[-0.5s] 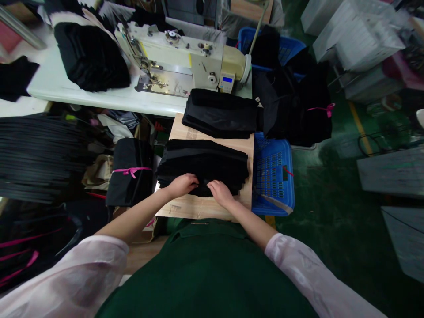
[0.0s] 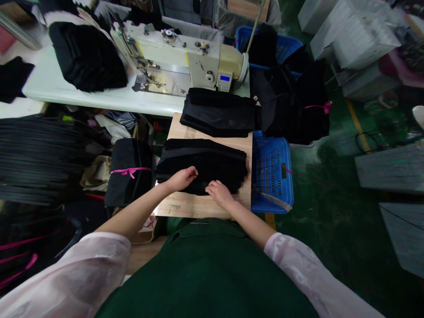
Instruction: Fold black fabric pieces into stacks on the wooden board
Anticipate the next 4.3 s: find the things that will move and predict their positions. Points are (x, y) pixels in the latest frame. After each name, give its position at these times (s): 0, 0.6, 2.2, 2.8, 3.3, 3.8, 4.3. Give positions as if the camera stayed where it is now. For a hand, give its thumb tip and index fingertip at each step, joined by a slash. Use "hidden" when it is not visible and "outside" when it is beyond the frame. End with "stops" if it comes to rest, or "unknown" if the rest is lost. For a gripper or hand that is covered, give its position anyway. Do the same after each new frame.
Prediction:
stack of black fabric pieces: (202, 162) (203, 162) (194, 159) (207, 119) (215, 108) (220, 110) (220, 110)
stack of black fabric pieces: hidden hidden hidden (187, 162) (187, 162) (197, 161) (200, 165)
right hand: (206, 191)/(206, 192) (210, 183)/(207, 183) (203, 179)/(202, 170) (227, 108)/(223, 92) (224, 129)/(220, 119) (212, 194)/(211, 191) (210, 192)/(211, 192)

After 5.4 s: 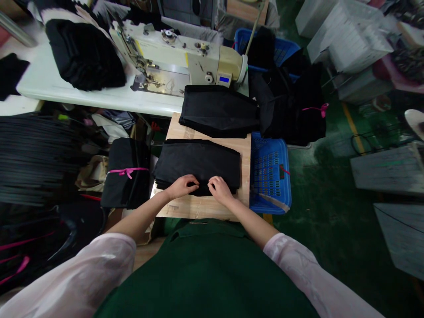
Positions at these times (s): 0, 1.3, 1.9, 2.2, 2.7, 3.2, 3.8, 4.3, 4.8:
left hand: (197, 187)/(199, 187) (196, 191)/(199, 189) (192, 180)/(196, 180) (196, 186)/(199, 186) (194, 158)/(198, 157) (200, 189)/(199, 188) (192, 183)/(197, 185) (197, 177)/(201, 177) (198, 161)/(199, 158)
right hand: (209, 185)/(208, 188) (207, 191)/(206, 194) (204, 192)/(204, 194) (207, 186)/(205, 187) (205, 194)/(205, 192) (208, 187)/(205, 188) (204, 191)/(204, 193) stops

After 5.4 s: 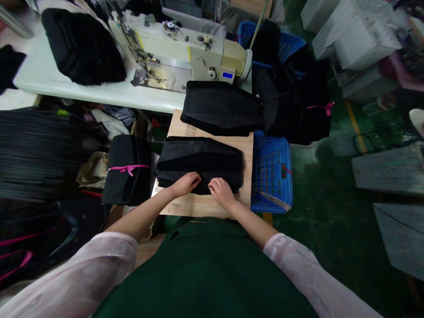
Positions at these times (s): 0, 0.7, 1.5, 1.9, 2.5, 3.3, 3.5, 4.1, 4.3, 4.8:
left hand: (199, 181)/(201, 183) (200, 185)/(202, 185) (198, 155)/(200, 154) (207, 176)/(206, 173) (199, 177)/(200, 180) (201, 178)/(203, 179) (200, 164)/(204, 164) (201, 169)/(200, 168) (200, 188)/(201, 188) (199, 187)/(201, 187)

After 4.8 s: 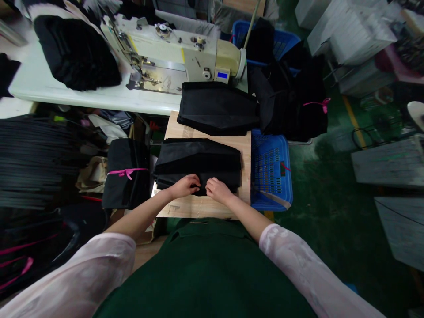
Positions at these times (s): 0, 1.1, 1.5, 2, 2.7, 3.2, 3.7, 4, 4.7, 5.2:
left hand: (198, 188)/(201, 188) (199, 184)/(201, 183) (196, 167)/(203, 168) (197, 161)/(194, 160) (195, 190)/(198, 189) (190, 183)/(196, 186) (196, 187)/(198, 188) (195, 173)/(200, 173) (197, 165)/(195, 164) (196, 180)/(199, 180)
right hand: (207, 189)/(207, 191) (209, 183)/(207, 183) (230, 179)/(227, 174) (206, 193)/(206, 192) (210, 188)/(208, 190) (205, 194)/(205, 194) (208, 186)/(206, 187) (211, 189)/(208, 186) (207, 194)/(207, 195) (207, 191)/(206, 191)

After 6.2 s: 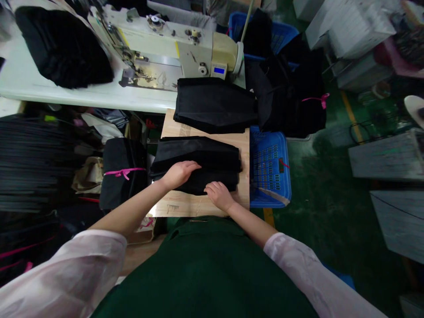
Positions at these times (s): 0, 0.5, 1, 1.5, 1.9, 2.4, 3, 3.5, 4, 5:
left hand: (192, 170)/(201, 169) (196, 166)/(195, 166) (194, 180)/(197, 180) (188, 182)/(195, 185) (191, 185)/(199, 184) (194, 180)/(195, 182) (191, 184)/(193, 186) (193, 183)/(194, 183) stops
right hand: (207, 193)/(205, 192) (208, 191)/(207, 192) (204, 190)/(204, 189) (205, 191)/(205, 191) (208, 185)/(210, 186) (211, 184)/(210, 183) (202, 187)/(201, 187) (203, 192)/(203, 187) (205, 185)/(207, 185) (209, 183)/(207, 183)

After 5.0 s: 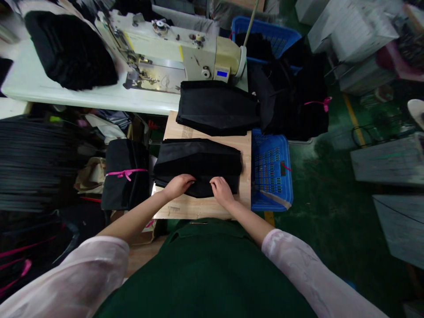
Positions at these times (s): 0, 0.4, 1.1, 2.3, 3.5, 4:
left hand: (194, 183)/(197, 182) (194, 179)/(195, 179) (194, 179)/(196, 180) (191, 187)/(195, 190) (193, 186)/(199, 186) (192, 160)/(197, 156)
right hand: (211, 185)/(208, 185) (202, 195)/(204, 196) (204, 191)/(204, 191) (206, 191)/(202, 190) (201, 198)/(197, 195) (203, 199)/(202, 197)

